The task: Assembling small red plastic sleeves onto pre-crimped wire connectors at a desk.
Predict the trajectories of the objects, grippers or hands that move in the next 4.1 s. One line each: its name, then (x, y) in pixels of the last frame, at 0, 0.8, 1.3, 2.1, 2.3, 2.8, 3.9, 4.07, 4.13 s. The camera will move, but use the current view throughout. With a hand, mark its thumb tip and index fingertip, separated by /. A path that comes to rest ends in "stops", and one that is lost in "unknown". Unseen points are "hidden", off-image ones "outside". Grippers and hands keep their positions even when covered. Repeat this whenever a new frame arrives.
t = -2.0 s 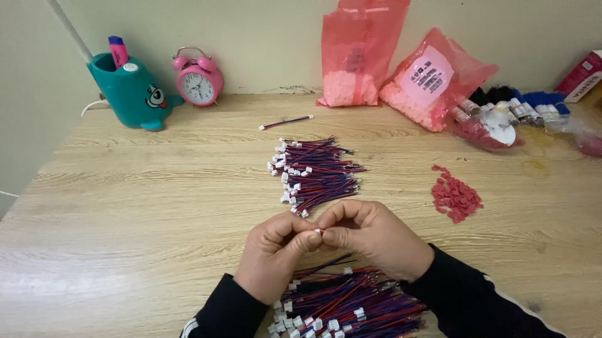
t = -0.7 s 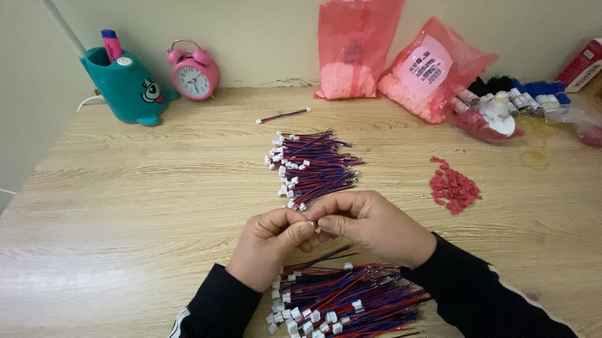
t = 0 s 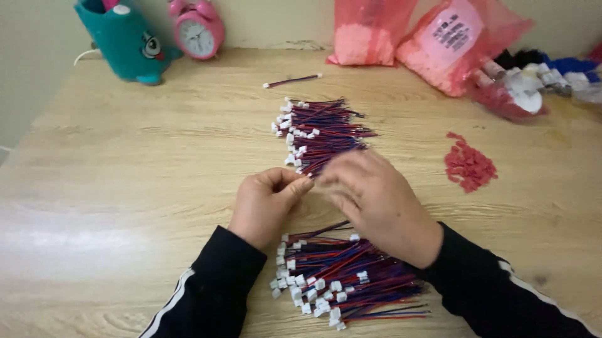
three-wire lead with white connector: (309, 176) (332, 184) hidden hidden hidden hidden hidden hidden hidden
three-wire lead with white connector: hidden (316, 213) (319, 195) (337, 201) (337, 203) (344, 185) (338, 185) (337, 189) (338, 190)
left hand: (311, 183)/(308, 187) (297, 171)/(309, 175) (300, 193)/(305, 188) (307, 204)/(310, 191) (309, 209)/(312, 196) (310, 185)/(318, 174) (322, 193)/(317, 185) (323, 195)/(318, 191) (323, 195)/(319, 191)
right hand: (322, 198)/(320, 185) (327, 213)/(338, 212) (332, 185)/(322, 182) (468, 190)/(461, 187) (464, 185)/(471, 191) (403, 161)/(394, 155) (329, 191)/(322, 172) (331, 194)/(317, 172) (330, 195)/(316, 173)

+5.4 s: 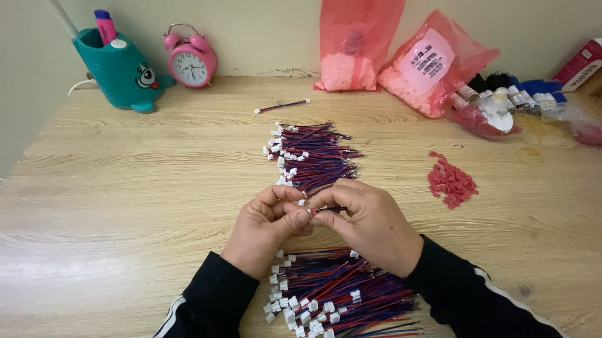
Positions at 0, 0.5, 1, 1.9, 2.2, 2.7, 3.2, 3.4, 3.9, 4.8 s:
three-wire lead with white connector: (325, 209) (325, 211) (327, 211) (333, 216) (329, 211) (314, 212) (324, 192) (330, 192) hidden hidden
left hand: (307, 215)/(301, 200) (307, 213)/(300, 197) (305, 213)/(300, 198) (312, 222)/(307, 201) (310, 218)/(305, 197) (309, 213)/(306, 196) (292, 198)/(299, 183) (299, 205)/(306, 189) (303, 211)/(308, 209) (296, 219)/(306, 206)
right hand: (310, 218)/(309, 211) (307, 220)/(307, 213) (307, 221)/(308, 215) (312, 218)/(310, 221) (312, 214)/(309, 217) (316, 207)/(311, 212) (315, 256)/(322, 247) (313, 249)/(326, 246) (335, 200)/(335, 208) (450, 204)/(452, 204)

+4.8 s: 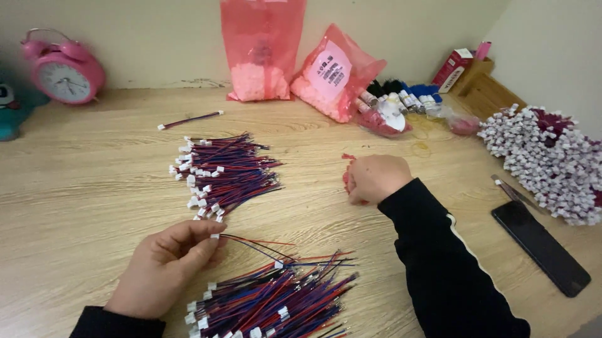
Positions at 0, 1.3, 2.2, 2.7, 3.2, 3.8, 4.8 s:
three-wire lead with white connector: (252, 243) (248, 241) (251, 236) (233, 223) (230, 224) (233, 224) (235, 226)
small red plastic sleeve: hidden hidden (262, 209) (212, 225) (213, 229) (218, 230) hidden
left hand: (213, 244)/(224, 228) (210, 241)/(216, 225) (217, 229)/(219, 224) (210, 227)/(207, 220) (209, 231)/(204, 218) (212, 232)/(208, 212) (217, 236)/(218, 213)
right hand: (363, 202)/(364, 202) (338, 198)/(350, 201) (267, 218)/(259, 209) (216, 234)/(213, 225) (213, 234)/(207, 227) (218, 233)/(215, 228) (225, 234)/(219, 233)

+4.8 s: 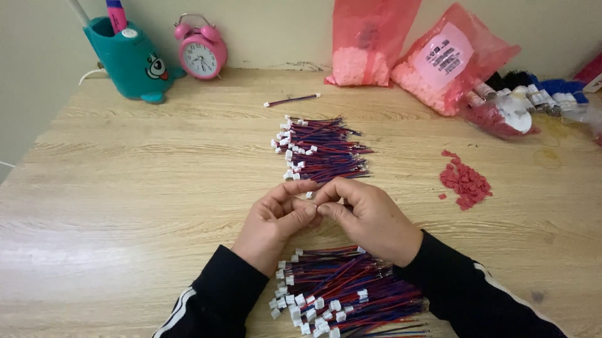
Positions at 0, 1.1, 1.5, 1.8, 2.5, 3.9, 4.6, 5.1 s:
three-wire lead with white connector: (331, 203) (329, 204) (332, 207) (320, 212) (334, 207) (327, 203) stops
left hand: (314, 208)/(316, 188) (313, 206)/(313, 186) (318, 210)/(315, 188) (318, 207)/(315, 186) (317, 209)/(312, 185) (308, 205)/(306, 178) stops

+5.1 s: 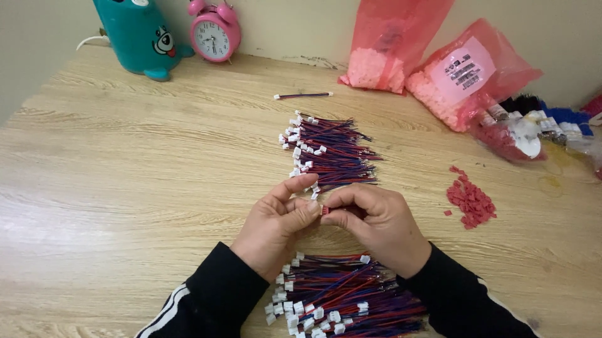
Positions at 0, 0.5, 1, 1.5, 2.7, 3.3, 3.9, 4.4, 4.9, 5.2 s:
left hand: (317, 207)/(317, 179) (316, 205)/(314, 180) (319, 210)/(317, 185) (323, 212)/(324, 189) (321, 213)/(320, 186) (325, 216)/(329, 192) (320, 212)/(316, 179) (333, 227)/(333, 191) (321, 213)/(318, 183) (325, 211)/(324, 187)
right hand: (323, 217)/(325, 211) (322, 219)/(325, 211) (327, 214)/(323, 207) (328, 215)/(327, 214) (327, 217)/(329, 216) (328, 218)/(330, 215) (327, 214)/(320, 207) (330, 223)/(337, 229) (329, 212)/(320, 206) (329, 209)/(323, 211)

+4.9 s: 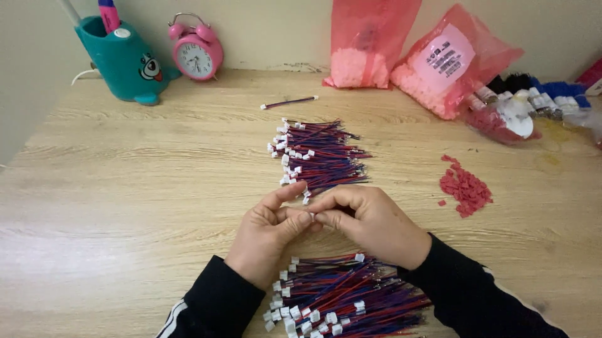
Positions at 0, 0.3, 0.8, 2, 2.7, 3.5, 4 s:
three-wire lead with white connector: (325, 212) (320, 212) (330, 190) hidden hidden hidden hidden
three-wire lead with white connector: hidden hidden hidden (331, 227) (338, 210) (318, 206) (318, 207)
small red plastic sleeve: hidden hidden hidden hidden hidden (325, 206) (312, 210)
left hand: (309, 218)/(305, 188) (314, 215)/(312, 192) (297, 199)/(299, 178) (318, 227)/(327, 222) (309, 218)/(314, 205) (309, 209)/(313, 199) (309, 208)/(313, 199)
right hand: (314, 216)/(306, 212) (315, 214)/(309, 216) (320, 273)/(328, 264) (331, 234)/(340, 230) (439, 207)/(447, 208) (332, 207)/(326, 203) (316, 219)/(311, 208)

